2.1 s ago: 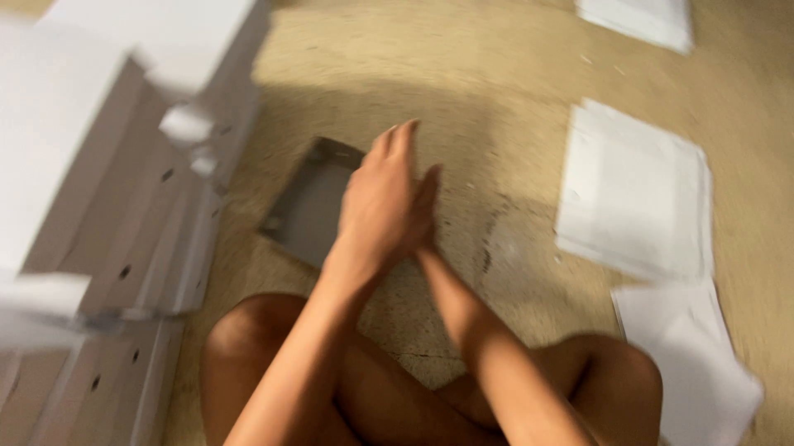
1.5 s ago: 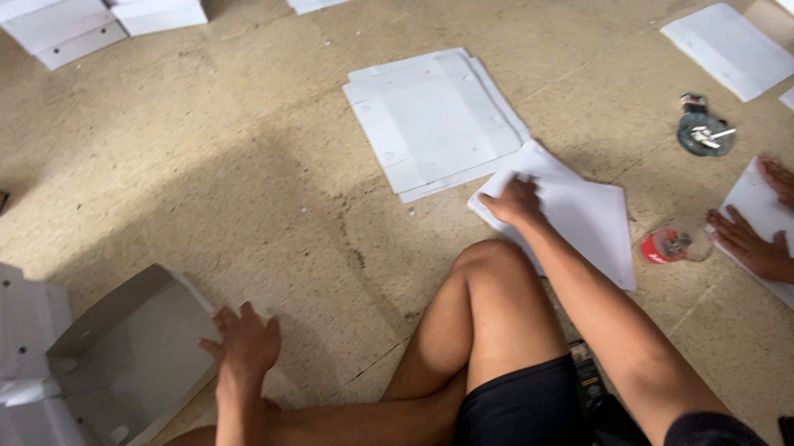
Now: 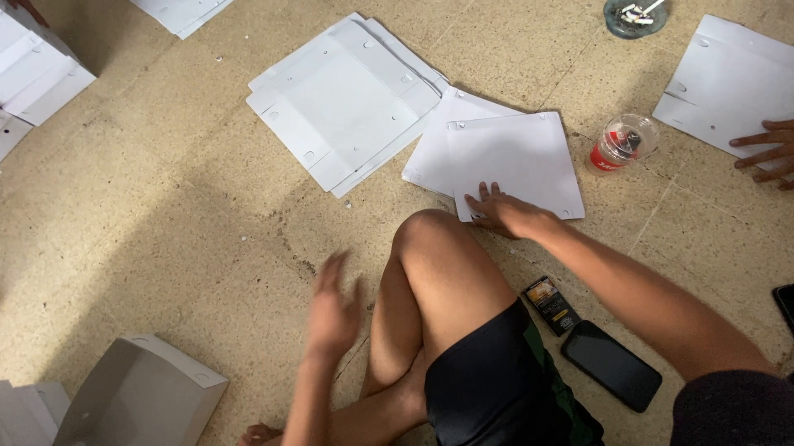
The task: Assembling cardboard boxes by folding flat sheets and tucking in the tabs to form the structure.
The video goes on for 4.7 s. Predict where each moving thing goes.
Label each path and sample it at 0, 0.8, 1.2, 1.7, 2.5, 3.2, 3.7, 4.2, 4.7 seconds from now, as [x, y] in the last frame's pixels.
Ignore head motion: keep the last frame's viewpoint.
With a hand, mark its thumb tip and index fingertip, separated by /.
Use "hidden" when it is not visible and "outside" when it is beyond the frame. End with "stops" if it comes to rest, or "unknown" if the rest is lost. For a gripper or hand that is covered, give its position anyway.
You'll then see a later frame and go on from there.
white and grey cardboard lid sheet: [515, 166] [543, 153] [410, 84] [252, 276] [253, 296] [243, 313] [242, 304] [235, 308] [232, 312]
left hand: [359, 283]/[345, 257] [484, 162]/[496, 158] [384, 197]/[342, 182] [217, 339]/[226, 341] [327, 318]/[293, 293] [303, 310]/[293, 297] [299, 310]/[301, 311] [292, 314]/[297, 313] [290, 312]/[291, 307]
right hand: [472, 223]/[465, 198] [510, 173]/[502, 159] [473, 63]/[458, 65] [306, 258]/[320, 238] [312, 271]/[311, 268] [311, 304]/[307, 283] [310, 287]/[313, 289] [301, 298]/[312, 291] [298, 301]/[306, 294]

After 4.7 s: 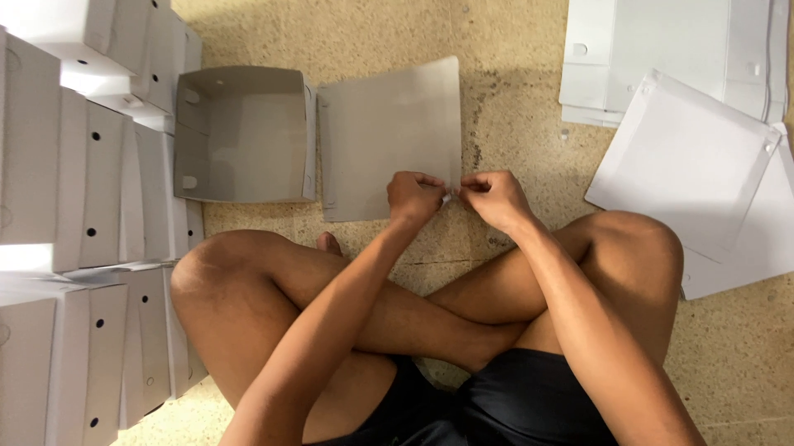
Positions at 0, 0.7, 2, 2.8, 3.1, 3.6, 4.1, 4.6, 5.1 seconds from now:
white and grey cardboard lid sheet: [390, 141] [393, 147] [424, 163] [415, 142] [400, 148] [394, 140] [395, 142] [390, 134] [384, 142]
left hand: [440, 194]/[442, 189] [439, 192]/[439, 187] [454, 247]/[455, 191] [450, 214]/[455, 199] [458, 209]/[455, 193] [455, 198]/[451, 182] [448, 183]/[454, 176] [449, 185]/[451, 173] [442, 187]/[445, 179]
right hand: [455, 191]/[461, 187] [449, 195]/[458, 198] [479, 176]/[494, 139] [456, 200]/[468, 197] [457, 198]/[466, 191] [460, 188]/[464, 179] [466, 184]/[471, 169] [460, 186]/[467, 165] [456, 193]/[456, 178]

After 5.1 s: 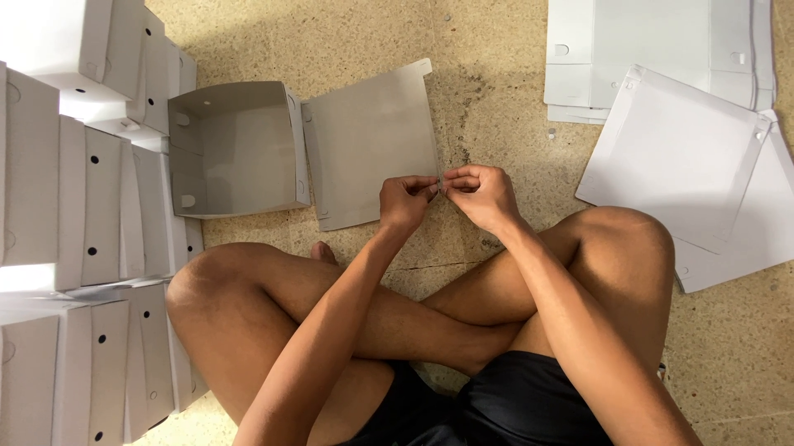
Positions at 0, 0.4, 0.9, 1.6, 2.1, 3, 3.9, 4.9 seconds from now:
white and grey cardboard lid sheet: [371, 147] [377, 153] [385, 164] [418, 198] [440, 213] [428, 208] [408, 191] [412, 189]
left hand: [432, 188]/[435, 180] [435, 198]/[438, 191] [438, 211]/[442, 207] [455, 196]/[455, 188] [474, 136]/[490, 132] [460, 140]/[459, 125] [470, 144]/[469, 141] [464, 140]/[468, 141]
right hand: [445, 193]/[445, 179] [442, 201]/[446, 189] [443, 209]/[457, 210] [477, 156]/[475, 157] [489, 144]/[485, 147] [478, 146]/[472, 145] [482, 139]/[481, 140] [477, 139]/[476, 138]

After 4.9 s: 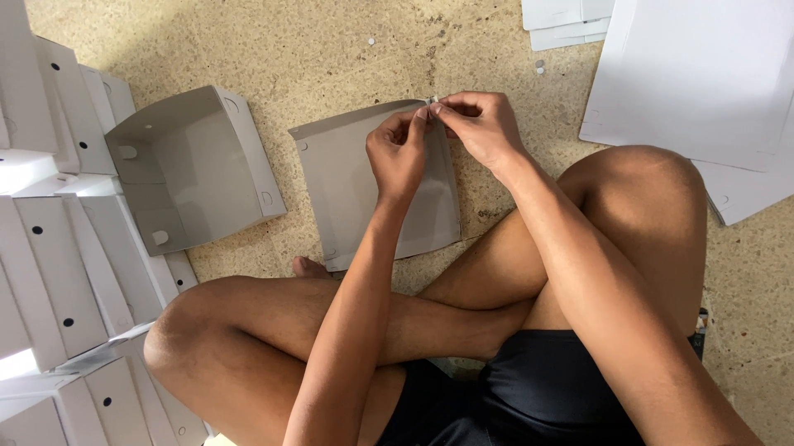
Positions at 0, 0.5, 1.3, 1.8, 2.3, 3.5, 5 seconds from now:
white and grey cardboard lid sheet: [377, 183] [375, 189] [375, 185] [363, 179] [365, 200] [347, 165] [348, 94]
left hand: [421, 115]/[427, 114] [422, 119]/[425, 114] [429, 124]/[435, 118] [431, 129]/[428, 121] [407, 221]/[391, 170] [407, 191]/[404, 133] [393, 168]/[399, 169]
right hand: [438, 108]/[438, 106] [437, 121]/[435, 113] [439, 122]/[443, 119] [442, 126]/[442, 126] [404, 153]/[422, 131] [427, 141]/[418, 135] [406, 171]/[412, 150]

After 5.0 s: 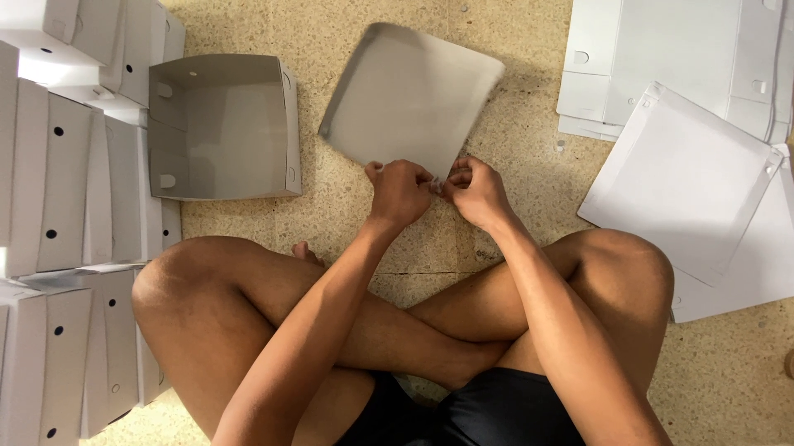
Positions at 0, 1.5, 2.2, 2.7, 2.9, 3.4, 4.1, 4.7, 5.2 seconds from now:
white and grey cardboard lid sheet: [412, 105] [373, 125] [373, 121] [370, 120] [369, 118] [375, 135] [387, 182] [421, 208] [420, 218]
left hand: [428, 183]/[432, 185] [430, 176]/[432, 170] [434, 178]/[437, 171] [432, 177]/[435, 169] [434, 176]/[437, 167] [424, 190]/[435, 184] [450, 219]/[457, 218] [442, 135]/[453, 96] [440, 134]/[456, 135]
right hand: [441, 189]/[449, 173] [444, 175]/[453, 153] [444, 177]/[450, 166] [448, 178]/[450, 158] [449, 179]/[450, 159] [439, 195]/[443, 183] [467, 182]/[476, 186] [462, 168]/[467, 168] [472, 154]/[469, 157]

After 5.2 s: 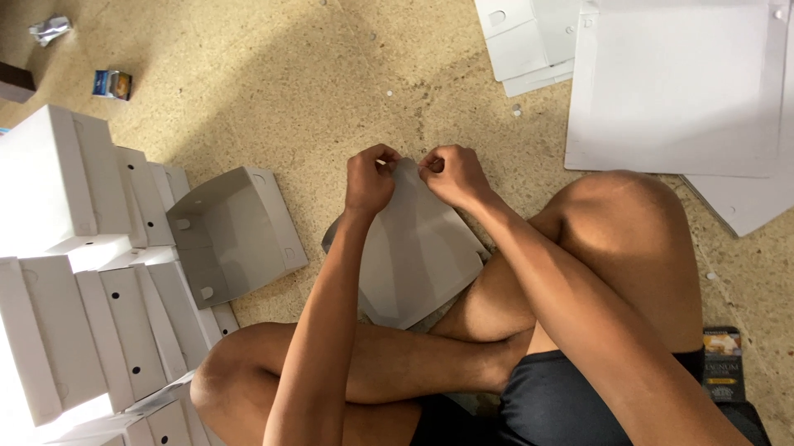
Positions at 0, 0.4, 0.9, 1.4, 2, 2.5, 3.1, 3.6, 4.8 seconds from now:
white and grey cardboard lid sheet: [404, 244] [401, 245] [401, 245] [398, 245] [361, 232] [364, 232] [368, 229] [371, 228] [362, 235]
left hand: [388, 166]/[400, 161] [392, 165]/[398, 158] [393, 164]/[402, 159] [414, 169]/[412, 170] [404, 180]/[405, 175] [398, 183]/[403, 174] [400, 178]/[399, 168] [397, 175]/[398, 165] [410, 184]/[406, 177]
right hand: [422, 169]/[423, 171] [416, 171]/[414, 171] [417, 171]/[418, 171] [424, 167]/[423, 172] [420, 178]/[419, 182] [419, 178]/[420, 179] [411, 169]/[412, 168] [409, 171]/[412, 164] [415, 187]/[412, 174]

